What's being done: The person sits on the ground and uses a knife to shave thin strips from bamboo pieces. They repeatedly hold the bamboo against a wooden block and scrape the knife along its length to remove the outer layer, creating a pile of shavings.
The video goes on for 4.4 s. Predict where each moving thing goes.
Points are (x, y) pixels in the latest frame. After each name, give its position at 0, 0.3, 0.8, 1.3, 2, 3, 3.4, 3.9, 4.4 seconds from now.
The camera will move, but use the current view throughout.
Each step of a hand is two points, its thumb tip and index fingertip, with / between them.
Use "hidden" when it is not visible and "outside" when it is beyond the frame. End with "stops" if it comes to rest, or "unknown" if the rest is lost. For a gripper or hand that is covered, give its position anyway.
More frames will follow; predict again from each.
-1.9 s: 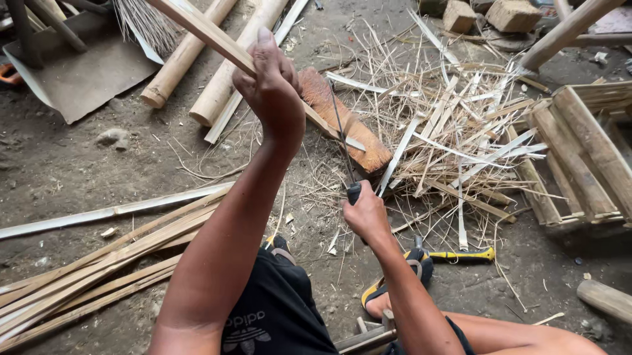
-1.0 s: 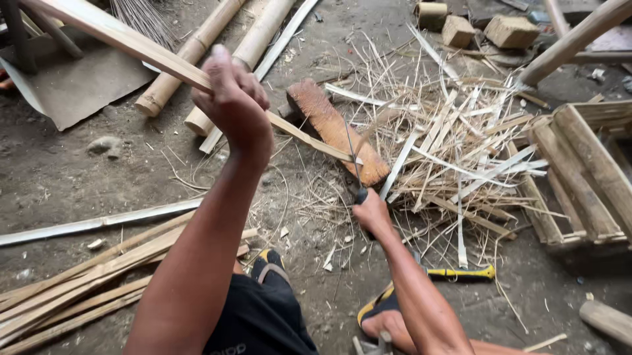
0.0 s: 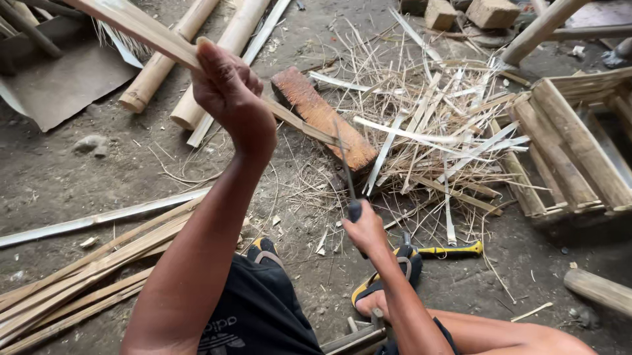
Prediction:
long knife with black handle: (349, 179) (317, 158) (340, 163) (348, 174) (325, 160) (321, 158) (337, 185) (364, 196) (317, 144)
tan bamboo strip: (207, 64) (214, 72) (183, 68) (204, 53) (209, 103) (220, 106) (198, 89) (222, 62) (225, 70)
left hand: (201, 55)/(235, 81) (224, 65)/(254, 96) (176, 51)/(217, 82) (200, 44)/(219, 49) (240, 82)/(261, 121) (261, 86)/(263, 127) (214, 68)/(237, 104) (205, 46)/(240, 55) (241, 70)/(257, 97)
right hand: (343, 222)/(355, 209) (316, 205)/(329, 192) (341, 207)/(347, 197) (357, 213)/(362, 202) (328, 222)/(337, 208) (329, 221)/(339, 208) (341, 223)/(349, 211) (358, 229)/(367, 220) (326, 207)/(335, 191)

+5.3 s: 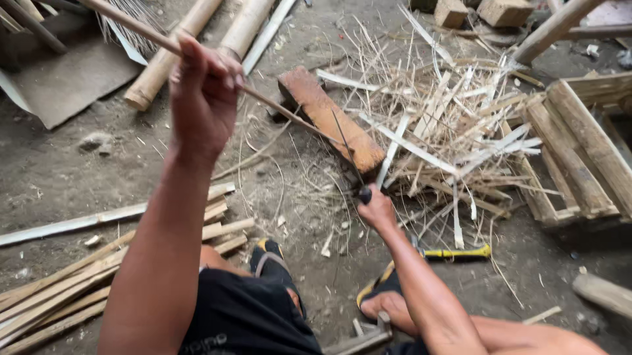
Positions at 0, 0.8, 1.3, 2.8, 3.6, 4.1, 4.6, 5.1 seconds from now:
long knife with black handle: (353, 161) (357, 179) (331, 155) (332, 182) (213, 220) (283, 205) (328, 199) (351, 188)
tan bamboo strip: (207, 67) (206, 67) (233, 86) (128, 124) (48, 282) (116, 265) stops
pale white-faced bamboo strip: (97, 217) (97, 217) (97, 217) (97, 217) (97, 217) (80, 228) (192, 187) (250, 180)
left hand: (186, 39)/(215, 72) (209, 61)/(227, 87) (254, 76)/(270, 110) (154, 110)/(146, 109) (84, 262)/(66, 274) (172, 197)/(174, 197) (297, 130)/(295, 115) (251, 187)/(246, 179)
right hand: (360, 202)/(365, 191) (369, 224)/(374, 212) (340, 221)/(348, 210) (336, 226)/(344, 216) (249, 256)/(252, 238) (294, 249)/(303, 235) (315, 238)/(324, 237) (337, 223)/(343, 215)

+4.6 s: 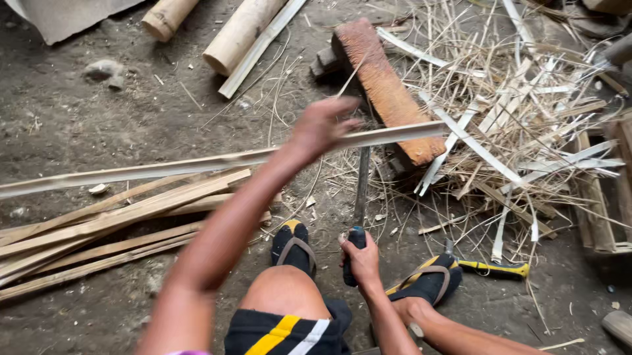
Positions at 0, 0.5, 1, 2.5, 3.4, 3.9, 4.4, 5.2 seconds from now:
long knife with black handle: (361, 197) (392, 191) (384, 190) (375, 175) (295, 211) (382, 140) (314, 186) (352, 154)
pale white-faced bamboo strip: (217, 163) (274, 150) (404, 131) (400, 136) (373, 154) (362, 140) (354, 154) (319, 168)
left hand: (362, 118)/(362, 97) (272, 161)/(267, 150) (301, 203)/(287, 165) (297, 229)/(286, 223) (260, 232)/(259, 233) (244, 236)/(239, 234) (250, 217)/(249, 219) (217, 241)/(210, 236)
right hand: (340, 238)/(348, 238) (370, 229)/(375, 220) (370, 226)/(387, 214) (384, 228)/(396, 217) (366, 240)/(358, 220) (404, 200)/(411, 187) (367, 230)/(369, 214) (384, 216)/(391, 201)

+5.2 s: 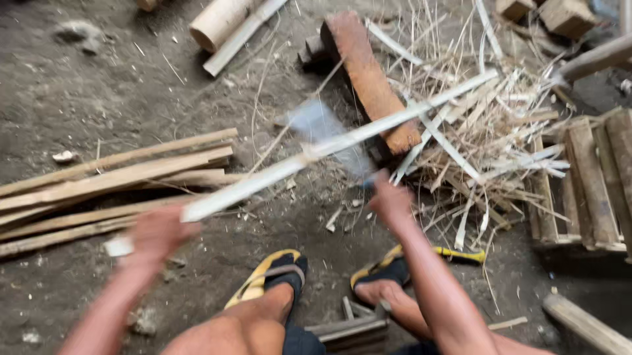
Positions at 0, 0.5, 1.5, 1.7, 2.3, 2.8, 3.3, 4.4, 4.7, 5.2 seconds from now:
long knife with black handle: (341, 146) (367, 147) (385, 147) (384, 141) (300, 187) (329, 178) (384, 146) (334, 149) (388, 140) (390, 144)
pale white-faced bamboo strip: (311, 155) (360, 139) (239, 207) (287, 181) (261, 200) (240, 204) (208, 215) (230, 214) (210, 208) (218, 194)
left hand: (203, 222)/(195, 216) (275, 204)/(267, 188) (191, 233)/(182, 228) (239, 228)/(233, 204) (247, 209)/(243, 203) (228, 227)/(220, 218) (189, 233)/(180, 235) (229, 223)/(223, 220) (157, 239)/(149, 236) (244, 175)/(253, 174)
right hand: (367, 207)/(374, 193) (379, 194)/(387, 184) (403, 196)/(408, 186) (395, 194)/(401, 183) (360, 225)/(355, 199) (375, 223)/(372, 193) (395, 208)/(402, 188) (359, 209)/(361, 197) (409, 192)/(417, 179) (401, 192)/(407, 183)

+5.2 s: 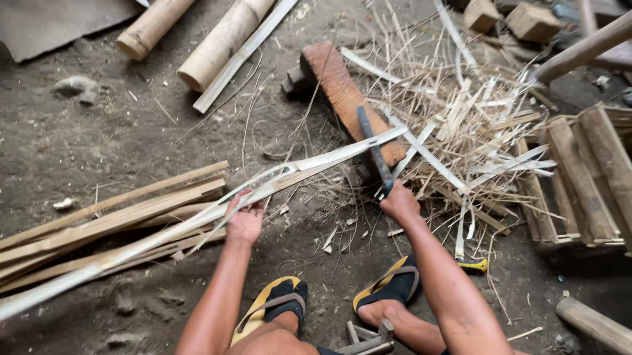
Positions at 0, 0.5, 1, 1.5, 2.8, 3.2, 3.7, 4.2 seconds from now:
long knife with black handle: (376, 153) (385, 155) (395, 167) (375, 138) (504, 156) (404, 234) (372, 210) (431, 195)
pale white-faced bamboo strip: (212, 214) outside outside outside (255, 105) (308, 197) (288, 192) (364, 135)
left hand: (236, 194)/(245, 192) outside outside outside (255, 92)/(253, 93) (349, 192)/(349, 195) (260, 213)/(266, 207) (252, 202)/(252, 177)
right hand: (390, 199)/(396, 189) (386, 193)/(396, 188) (382, 201)/(395, 189) (377, 200)/(384, 186) (489, 189)/(488, 187) (383, 249)/(387, 252) (352, 247)/(361, 241) (391, 228)/(402, 230)

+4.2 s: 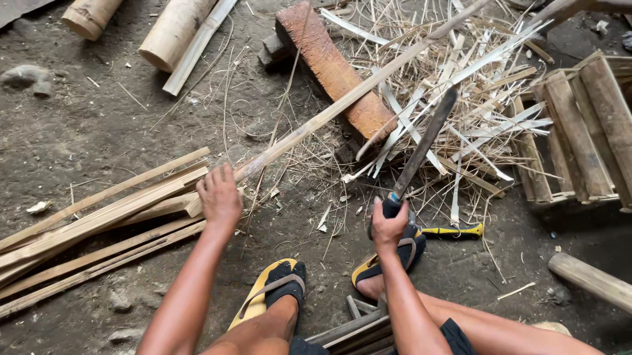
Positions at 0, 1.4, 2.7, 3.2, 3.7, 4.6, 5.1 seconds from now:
long knife with black handle: (415, 163) (304, 169) (283, 167) (355, 109) (393, 100) (302, 151) (311, 143)
pale white-faced bamboo strip: (341, 106) (327, 119) (311, 126) (288, 147) (289, 146) (322, 115) (315, 123)
left hand: (231, 190)/(226, 164) (259, 194)/(254, 198) (223, 208)/(220, 208) (179, 236)/(180, 230) (176, 239)/(178, 229) (236, 201)/(243, 195) (215, 218)/(214, 216)
right hand: (376, 200)/(388, 200) (349, 200)/(347, 191) (343, 179)/(336, 175) (387, 160)/(392, 145) (415, 154)/(417, 140) (322, 197)/(344, 193) (333, 181)/(352, 177)

